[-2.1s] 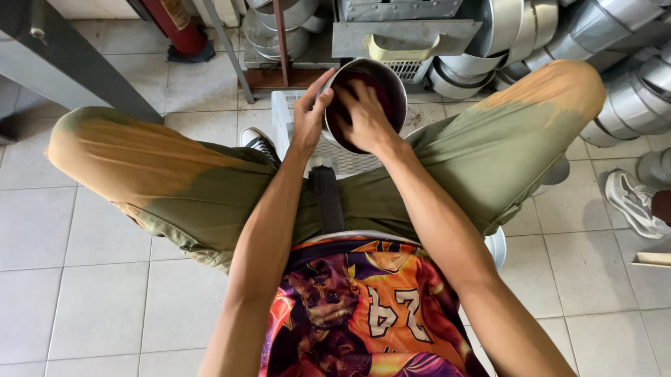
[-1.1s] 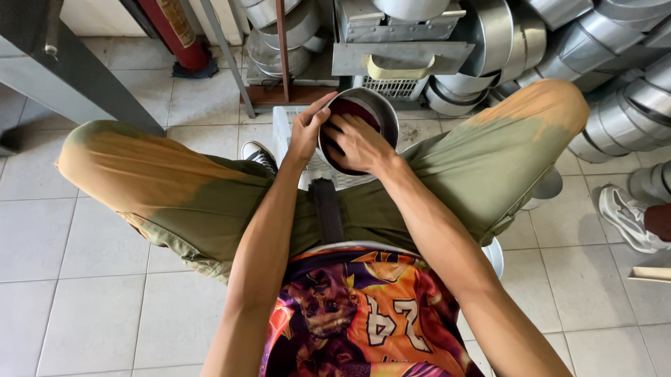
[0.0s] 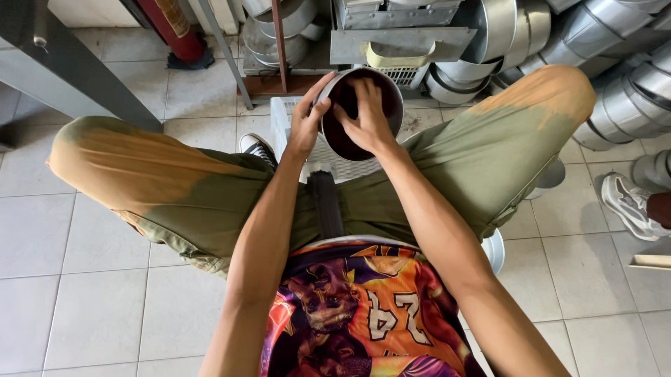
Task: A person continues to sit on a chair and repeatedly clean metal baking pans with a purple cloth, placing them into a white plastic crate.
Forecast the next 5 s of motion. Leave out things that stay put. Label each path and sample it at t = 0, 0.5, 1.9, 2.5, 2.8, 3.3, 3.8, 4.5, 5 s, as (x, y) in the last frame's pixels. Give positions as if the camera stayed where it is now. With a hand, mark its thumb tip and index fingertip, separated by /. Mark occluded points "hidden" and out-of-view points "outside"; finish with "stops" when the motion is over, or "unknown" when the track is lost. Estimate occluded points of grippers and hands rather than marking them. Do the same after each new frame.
round metal baking pan: (361, 113) (354, 120) (367, 100) (350, 94) (340, 90) (343, 82) (339, 80) (332, 74) (339, 79)
purple cloth: (359, 103) (330, 129) (347, 99) (337, 115) (349, 112) (353, 106) (356, 100) (358, 91) (364, 94)
left hand: (330, 97)/(335, 71) (319, 98)/(335, 75) (332, 100)/(331, 65) (309, 91)/(310, 63) (304, 86)/(301, 60) (318, 93)/(302, 81) (320, 87)/(300, 79) (304, 85)/(284, 71) (327, 97)/(306, 86)
right hand: (334, 110)/(345, 85) (320, 116)/(320, 103) (337, 123)/(350, 67) (309, 143)/(318, 85) (327, 135)/(320, 117) (325, 149)/(318, 110) (332, 150)/(322, 108) (344, 119)/(326, 101) (349, 134)/(343, 96)

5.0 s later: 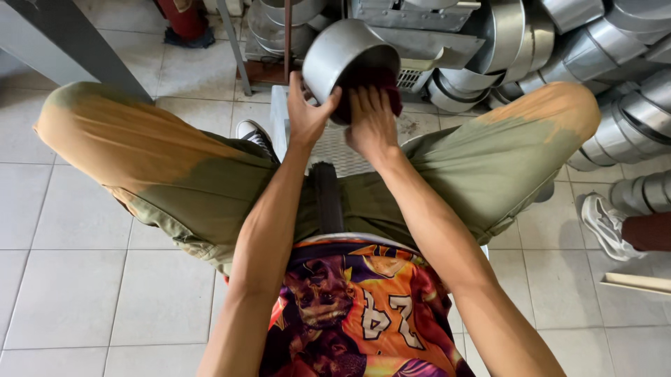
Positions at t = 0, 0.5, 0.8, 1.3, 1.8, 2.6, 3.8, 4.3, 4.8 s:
left hand: (338, 88)/(316, 74) (348, 89)/(321, 65) (340, 82)/(310, 61) (344, 88)/(308, 61) (352, 97)/(316, 59) (337, 87)/(314, 66) (333, 86)/(307, 66) (343, 87)/(309, 61) (330, 77)/(297, 41)
right hand: (353, 128)/(351, 88) (360, 126)/(356, 91) (341, 121)/(331, 99) (351, 130)/(346, 91) (352, 128)/(352, 96) (349, 130)/(349, 92) (349, 126)/(351, 93) (343, 125)/(344, 93) (349, 109)/(337, 92)

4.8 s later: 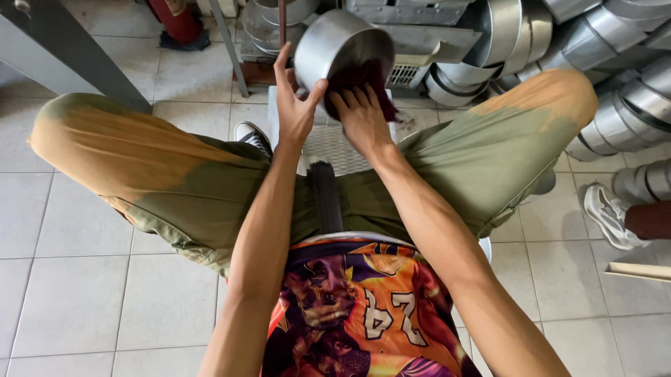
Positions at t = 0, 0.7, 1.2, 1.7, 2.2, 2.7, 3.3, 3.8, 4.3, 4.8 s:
round metal baking pan: (344, 61) (346, 70) (349, 67) (350, 72) (347, 71) (346, 74) (358, 77) (325, 65) (354, 88) (361, 109)
purple cloth: (365, 86) (352, 106) (362, 101) (369, 87) (365, 88) (354, 98) (372, 97) (393, 69) (361, 79) (357, 97)
left hand: (322, 80)/(289, 44) (337, 97)/(311, 85) (325, 78)/(296, 56) (337, 97)/(314, 71) (335, 87)/(303, 75) (335, 93)/(311, 76) (351, 111)/(322, 79) (295, 79)/(286, 68) (322, 75)/(318, 62) (334, 94)/(335, 72)
right hand: (344, 110)/(332, 94) (328, 142)/(318, 100) (345, 116)/(331, 98) (358, 129)/(352, 87) (352, 128)/(345, 98) (347, 139)/(339, 97) (349, 137)/(348, 103) (393, 77)/(405, 60) (358, 109)/(351, 77) (337, 125)/(333, 92)

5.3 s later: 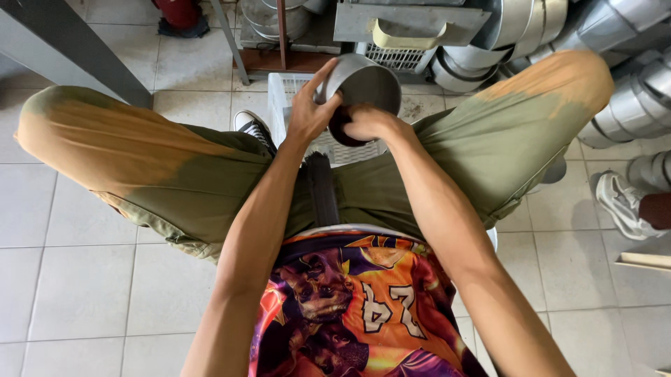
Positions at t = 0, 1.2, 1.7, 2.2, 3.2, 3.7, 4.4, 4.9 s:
round metal baking pan: (359, 98) (337, 78) (306, 80) (314, 76) (325, 90) (319, 94) (290, 72) outside
purple cloth: (346, 126) (416, 47) (346, 67) (356, 72) (349, 73) (325, 66) (346, 94) (459, 82)
left hand: (335, 96)/(337, 56) (315, 89)/(336, 97) (317, 83)/(336, 89) (307, 78)/(321, 77) (325, 87)/(308, 75) (326, 105)/(322, 108) (281, 82)/(269, 72) outside
right hand: (347, 126)/(341, 124) (441, 63)/(407, 33) (335, 84)/(337, 65) (351, 93)/(339, 90) (336, 86)/(341, 64) (312, 97)/(318, 75) (351, 78)/(343, 81) unknown

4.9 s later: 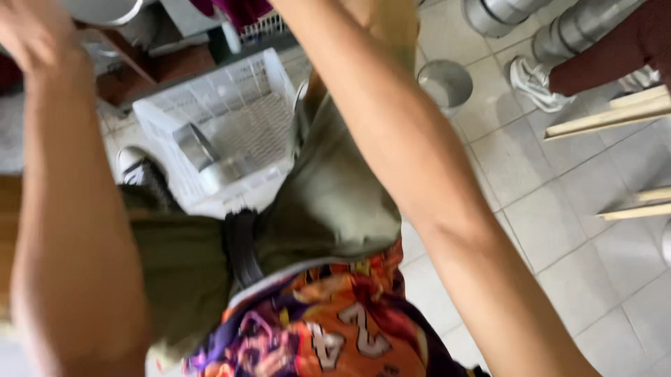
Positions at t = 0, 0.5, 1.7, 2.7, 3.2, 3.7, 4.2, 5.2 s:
round metal baking pan: (103, 8) outside (381, 100) (376, 98) stops
purple cloth: (317, 63) outside (386, 144) (395, 66) (402, 5) (221, 68) outside (299, 66)
round metal baking pan: (222, 176) (222, 176) (222, 176) (222, 176) (245, 151) (253, 177) (242, 113) (219, 81)
left hand: outside outside (181, 106)/(187, 99) (215, 143)/(214, 139) (223, 139)/(213, 134) (246, 148)/(239, 154) (188, 82)/(202, 92) (111, 66)/(145, 82)

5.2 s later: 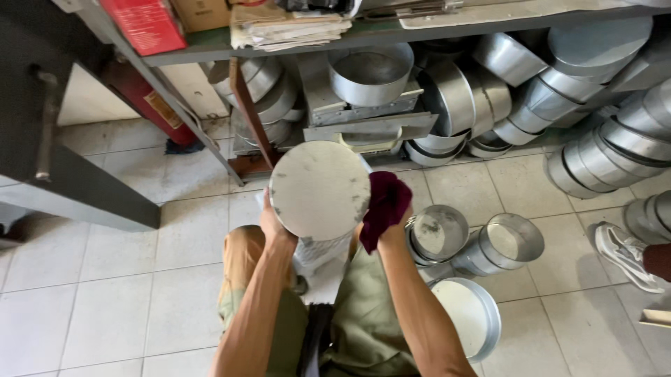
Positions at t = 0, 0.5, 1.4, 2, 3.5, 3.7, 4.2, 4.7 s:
purple cloth: (385, 207) (319, 197) (342, 171) (337, 192) (302, 227) (317, 216) (359, 227) (336, 191)
round metal baking pan: (320, 190) (313, 208) (312, 207) (310, 223) (307, 246) (307, 239) (317, 225) (309, 217)
left hand: (265, 185)/(277, 192) (266, 193)/(288, 208) (259, 200)/(279, 206) (267, 213)/(281, 229) (280, 220)/(290, 245) (278, 217)/(289, 243) (269, 199)/(267, 227) (274, 185)/(280, 215)
right hand: (404, 194)/(392, 187) (301, 211)/(300, 183) (328, 178)/(332, 159) (325, 192)/(328, 173) (296, 223)/(298, 204) (313, 205)/(318, 196) (352, 212)/(348, 196) (336, 184)/(333, 172)

